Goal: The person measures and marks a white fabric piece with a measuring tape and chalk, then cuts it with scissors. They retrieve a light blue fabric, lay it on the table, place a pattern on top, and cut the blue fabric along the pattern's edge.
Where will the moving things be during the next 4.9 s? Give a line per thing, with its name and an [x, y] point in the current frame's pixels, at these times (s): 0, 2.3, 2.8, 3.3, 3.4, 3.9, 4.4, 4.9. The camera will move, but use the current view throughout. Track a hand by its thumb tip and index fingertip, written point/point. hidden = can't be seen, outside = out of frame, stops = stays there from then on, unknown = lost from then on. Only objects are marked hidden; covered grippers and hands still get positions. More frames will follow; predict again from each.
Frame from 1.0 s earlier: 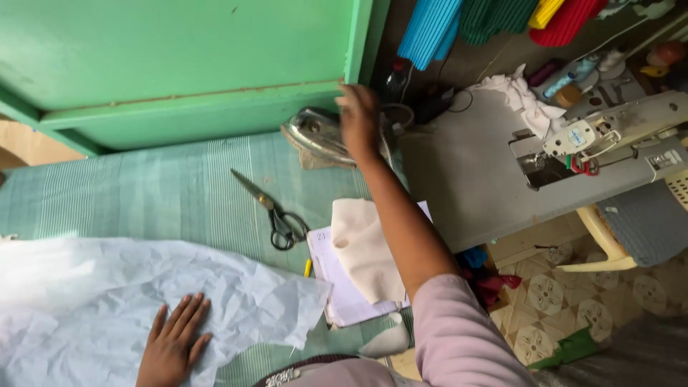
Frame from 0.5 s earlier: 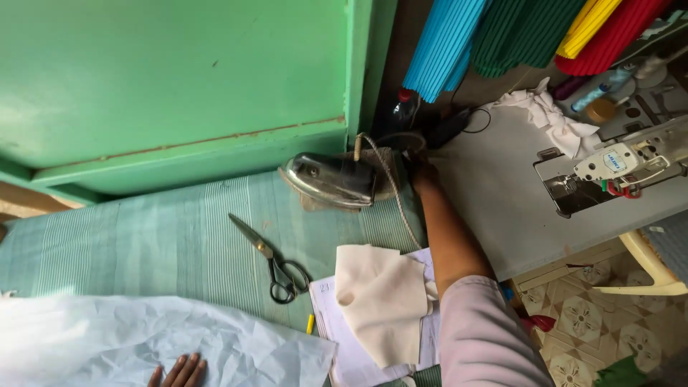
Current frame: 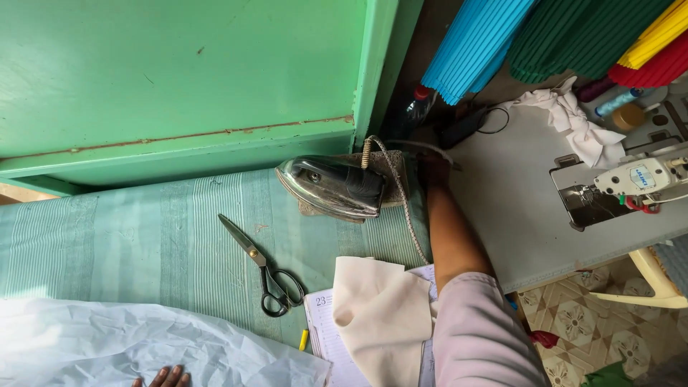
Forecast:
light blue sheer fabric: [113, 346] [113, 346] [113, 346] [113, 346] [113, 346] [113, 346] outside outside
braided iron power cord: [430, 148] [470, 18] [457, 27] [460, 23] [460, 23] [460, 23] hidden hidden
right hand: [417, 156]/[420, 151] outside outside outside outside [258, 282]/[249, 259] [251, 340]/[248, 329] outside

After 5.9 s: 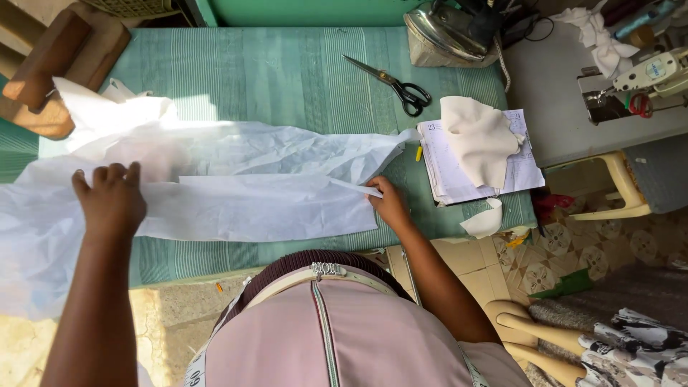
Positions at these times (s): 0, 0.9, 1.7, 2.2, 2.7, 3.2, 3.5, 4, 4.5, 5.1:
light blue sheer fabric: [177, 188] [194, 163] [185, 145] [194, 156] [199, 156] [199, 156] [199, 156] [199, 156] [204, 170] [214, 170]
left hand: [145, 205]/[139, 169] [148, 218]/[56, 181] [38, 72]/[22, 45] [241, 151]/[240, 147] [315, 197]/[314, 173] [261, 150]/[243, 122] [293, 189]/[282, 159] [198, 223]/[197, 204] [175, 250]/[191, 228] [240, 209]/[217, 180]
right hand: [368, 199]/[369, 188] [354, 179]/[368, 189] [369, 208]/[375, 209] [373, 181]/[379, 189] [297, 202]/[304, 166] [368, 140]/[388, 119] [317, 161]/[339, 130] [366, 211]/[371, 190] [375, 222]/[367, 210] [377, 181]/[394, 153]

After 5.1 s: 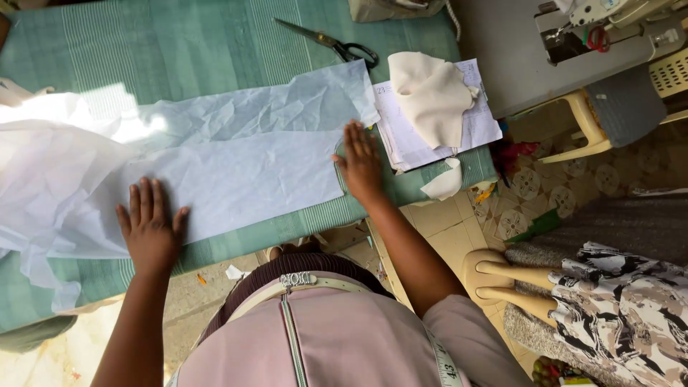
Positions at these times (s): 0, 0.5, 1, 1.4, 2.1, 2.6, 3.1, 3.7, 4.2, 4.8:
light blue sheer fabric: [145, 172] [130, 182] stops
cream fabric piece: [430, 97] [429, 98] [441, 98] [465, 91] [277, 223] [63, 48] [84, 32] [73, 61] stops
cream bodice pattern piece: hidden hidden [477, 149] [477, 149] [477, 149] [404, 113] [388, 126] [274, 156] [213, 197] [249, 250]
left hand: [185, 209]/[154, 181] [193, 217]/[158, 193] [219, 229]/[184, 207] [221, 224]/[185, 201] [238, 150]/[240, 150] outside [160, 49]/[74, 18] [243, 156]/[226, 109] [185, 153]/[186, 150] [274, 238]/[297, 217]
right hand: [331, 159]/[346, 126] [457, 125]/[463, 130] [482, 97]/[479, 96] [537, 49]/[523, 46] [312, 208]/[316, 209] [405, 135]/[425, 119] [403, 111]/[402, 113] [277, 116]/[274, 106] [254, 192]/[247, 177] [231, 228]/[217, 254]

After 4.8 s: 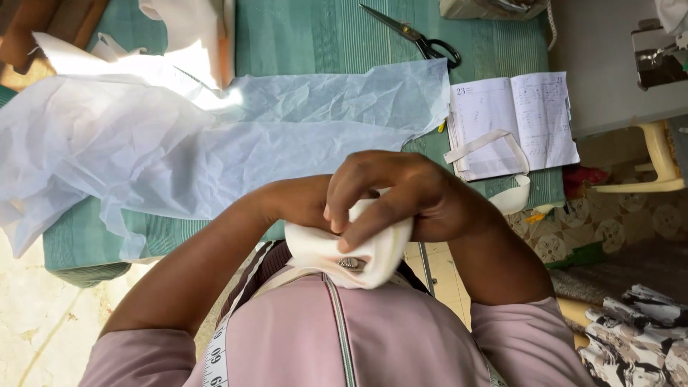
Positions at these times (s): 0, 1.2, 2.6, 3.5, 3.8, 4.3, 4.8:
cream bodice pattern piece: [346, 245] [276, 88] [274, 143] [279, 143] [278, 146] [291, 137] [283, 136]
left hand: [353, 233]/[376, 215] [141, 79]/[152, 50] [187, 168]/[158, 185] [197, 145]/[192, 138] [243, 92]/[248, 82] [248, 72]/[250, 75] [244, 92]/[252, 71]
right hand: [365, 229]/[340, 251] [434, 90]/[414, 76] [385, 158]/[387, 148] [389, 151]/[393, 152] [389, 152]/[393, 154] [391, 152]/[394, 157] [391, 149]/[399, 142]

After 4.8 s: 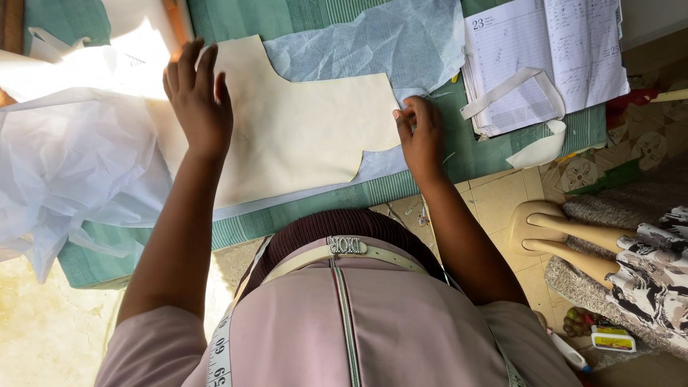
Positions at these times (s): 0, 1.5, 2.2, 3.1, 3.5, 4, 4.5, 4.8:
cream bodice pattern piece: [269, 124] [258, 137] stops
left hand: [212, 75]/[214, 50] [181, 184]/[173, 193] [181, 186]/[175, 195] [321, 162]/[317, 155] [334, 185]/[333, 183] [335, 181]/[332, 182] [190, 184]/[156, 184] [183, 189]/[178, 199]
right hand: [397, 113]/[405, 104] [386, 115]/[399, 96] [386, 106]/[394, 101] [347, 182]/[348, 181] [346, 180]/[347, 180] [346, 179]/[345, 179] [344, 182]/[347, 183] [344, 182]/[347, 185]

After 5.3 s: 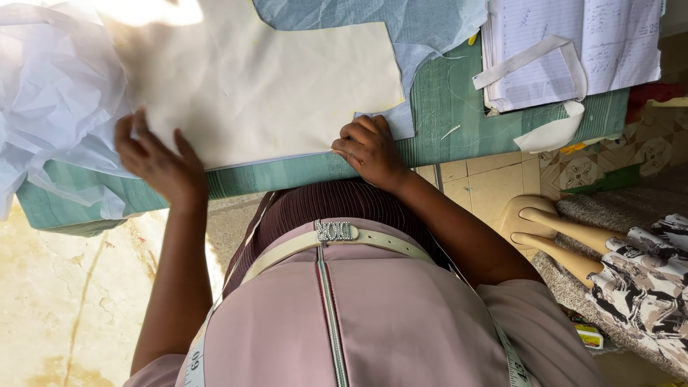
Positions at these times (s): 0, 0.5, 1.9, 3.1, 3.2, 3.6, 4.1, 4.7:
black-handled tailor scissors: hidden hidden outside [324, 203] [317, 199] [307, 184] [312, 181] [313, 181]
cream bodice pattern piece: [253, 86] [241, 77] stops
left hand: [171, 128]/[141, 110] [337, 139]/[330, 91] [342, 142]/[333, 90] [332, 149]/[348, 105] stops
right hand: [333, 147]/[337, 148] [316, 135]/[324, 84] outside [299, 238]/[295, 242] [292, 231]/[286, 237] [280, 202]/[274, 213] [284, 201]/[279, 215] [286, 201]/[280, 215]

